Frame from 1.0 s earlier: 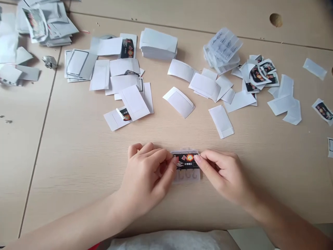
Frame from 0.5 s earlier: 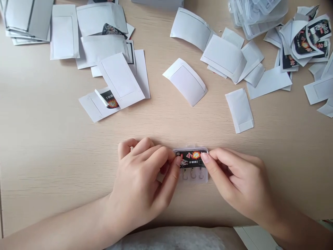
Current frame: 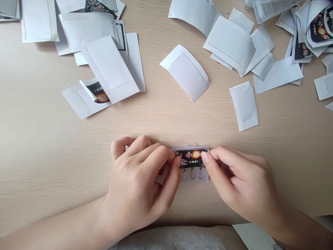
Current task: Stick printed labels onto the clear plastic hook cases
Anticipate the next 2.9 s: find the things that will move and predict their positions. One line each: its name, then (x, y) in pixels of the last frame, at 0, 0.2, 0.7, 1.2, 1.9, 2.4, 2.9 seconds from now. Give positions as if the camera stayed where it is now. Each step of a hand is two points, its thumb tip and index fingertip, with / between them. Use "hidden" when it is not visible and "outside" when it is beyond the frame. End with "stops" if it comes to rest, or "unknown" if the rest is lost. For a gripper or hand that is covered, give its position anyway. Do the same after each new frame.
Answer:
left hand: (175, 163)/(170, 173) (174, 163)/(169, 174) (174, 162)/(170, 174) (175, 162)/(170, 175) (175, 161)/(169, 174) (174, 162)/(165, 176) (177, 159)/(170, 149)
right hand: (206, 160)/(217, 176) (207, 160)/(220, 178) (207, 159)/(220, 178) (207, 159)/(221, 178) (207, 159)/(222, 179) (206, 156)/(227, 179) (213, 155)/(211, 153)

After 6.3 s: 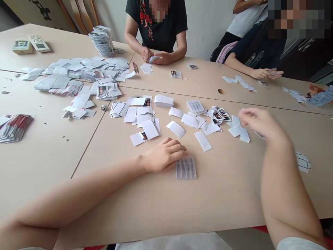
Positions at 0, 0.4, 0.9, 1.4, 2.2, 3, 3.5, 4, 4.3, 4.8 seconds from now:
black printed label: hidden hidden hidden (228, 116) (176, 128) (177, 142) (173, 138) (173, 135) (172, 133) (171, 129)
white label backing paper: hidden hidden hidden (228, 117) (176, 129) (179, 144) (178, 142) (181, 139) (183, 136) (183, 134)
left hand: (179, 161)/(192, 160) (181, 182)/(190, 174) (181, 176)/(189, 168) (181, 175)/(188, 167) (179, 154)/(177, 145) (174, 144)/(175, 146) (173, 140)/(173, 143) (170, 134)/(169, 138) (168, 130)/(167, 133) (166, 126)/(164, 128)
right hand: (242, 114)/(239, 116) (226, 117)/(228, 115) (226, 117)/(229, 116) (231, 115)/(232, 117) (184, 132)/(186, 133) (181, 145)/(183, 145) (183, 142)/(186, 143) (185, 138)/(188, 138) (187, 134)/(188, 133) (190, 131)/(189, 128)

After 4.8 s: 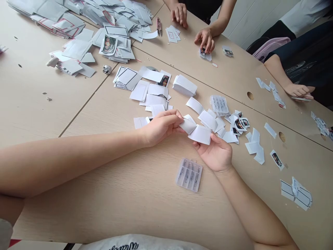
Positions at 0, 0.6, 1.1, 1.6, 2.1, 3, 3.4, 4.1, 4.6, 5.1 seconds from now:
black printed label: (188, 124) (196, 136) (195, 136) (195, 135) (193, 137) (188, 139) (187, 135) (190, 138) (191, 139) (189, 135)
white label backing paper: (200, 135) (198, 141) (195, 142) (194, 140) (191, 145) (187, 153) (188, 153) (189, 153) (189, 155) (189, 151)
left hand: (185, 120)/(181, 122) (185, 144)/(186, 152) (187, 146)/(185, 150) (185, 145)/(187, 152) (181, 144)/(183, 145) (187, 138)/(181, 139) (184, 131)/(180, 131) (184, 141)/(180, 139) unknown
right hand: (210, 134)/(210, 130) (206, 135)/(197, 133) (201, 139)/(202, 146) (200, 139)/(199, 143) (197, 143)/(196, 148) (195, 148)/(199, 154) (196, 148)/(200, 153) (201, 148)/(196, 154) stops

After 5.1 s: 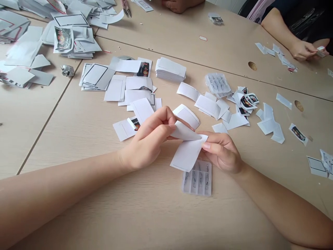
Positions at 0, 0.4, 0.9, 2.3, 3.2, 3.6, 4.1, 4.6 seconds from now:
black printed label: (185, 131) (183, 129) (183, 126) (175, 118) (192, 116) (201, 125) (195, 137) (199, 133)
white label backing paper: (188, 153) (185, 153) (187, 152) (191, 114) stops
left hand: (176, 126)/(171, 130) (173, 122)/(167, 126) (171, 116)/(166, 122) (167, 120)/(164, 123) (185, 156)/(194, 135) (177, 138)/(180, 138) (182, 139)/(178, 144) (186, 142)/(183, 146)
right hand: (202, 144)/(199, 154) (201, 146)/(203, 161) (203, 146)/(205, 160) (208, 120)/(206, 116) (219, 147)/(211, 130) (207, 149)/(218, 123) (199, 153)/(208, 136) (209, 136)/(210, 137)

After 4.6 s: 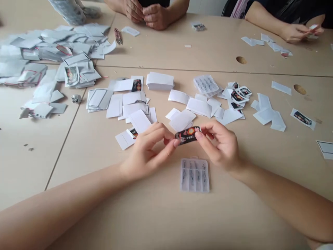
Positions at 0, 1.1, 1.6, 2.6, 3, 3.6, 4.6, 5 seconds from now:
clear plastic hook case: (195, 175) (201, 176) (219, 164) (208, 153) (208, 153) (208, 153) (200, 149) (198, 149)
black printed label: (188, 135) (229, 137) (250, 132) (223, 155) (212, 151) (210, 135) (199, 144) (197, 142)
left hand: (177, 144)/(174, 149) (207, 191)/(197, 163) (213, 182)/(222, 149) (223, 151)/(202, 161) (208, 146)/(197, 153) (204, 134)/(197, 133) (193, 144)/(186, 144) (188, 143)/(184, 141)
right hand: (197, 136)/(199, 137) (236, 143)/(237, 153) (248, 138)/(248, 147) (226, 157)/(240, 172) (223, 152)/(229, 164) (224, 137)/(229, 149) (207, 143)/(219, 153) (207, 143)/(219, 152)

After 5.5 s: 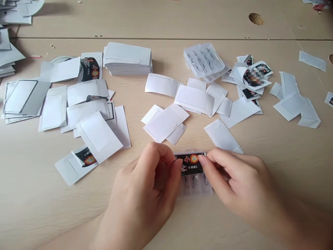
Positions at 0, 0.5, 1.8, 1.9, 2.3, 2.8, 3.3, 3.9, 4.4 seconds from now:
clear plastic hook case: (193, 174) (193, 174) (192, 173) (191, 172) (191, 177) (194, 215) (191, 222) (195, 208) (194, 219)
black printed label: (190, 164) (191, 163) (189, 161) (188, 161) (190, 165) (197, 194) (199, 197) (201, 186) (202, 198)
left hand: (178, 170)/(169, 168) (175, 166)/(168, 168) (173, 170)/(167, 164) (171, 167)/(167, 160) (173, 169)/(166, 153) (188, 186)/(178, 187) (190, 193)/(180, 197) (202, 213)/(195, 191) (204, 219)/(199, 192)
right hand: (206, 162)/(218, 178) (206, 162)/(218, 179) (201, 159)/(215, 169) (202, 159)/(207, 154) (208, 165)/(207, 164) (223, 192)/(225, 191) (192, 212)/(178, 159) (239, 172)/(180, 149) (214, 183)/(183, 161)

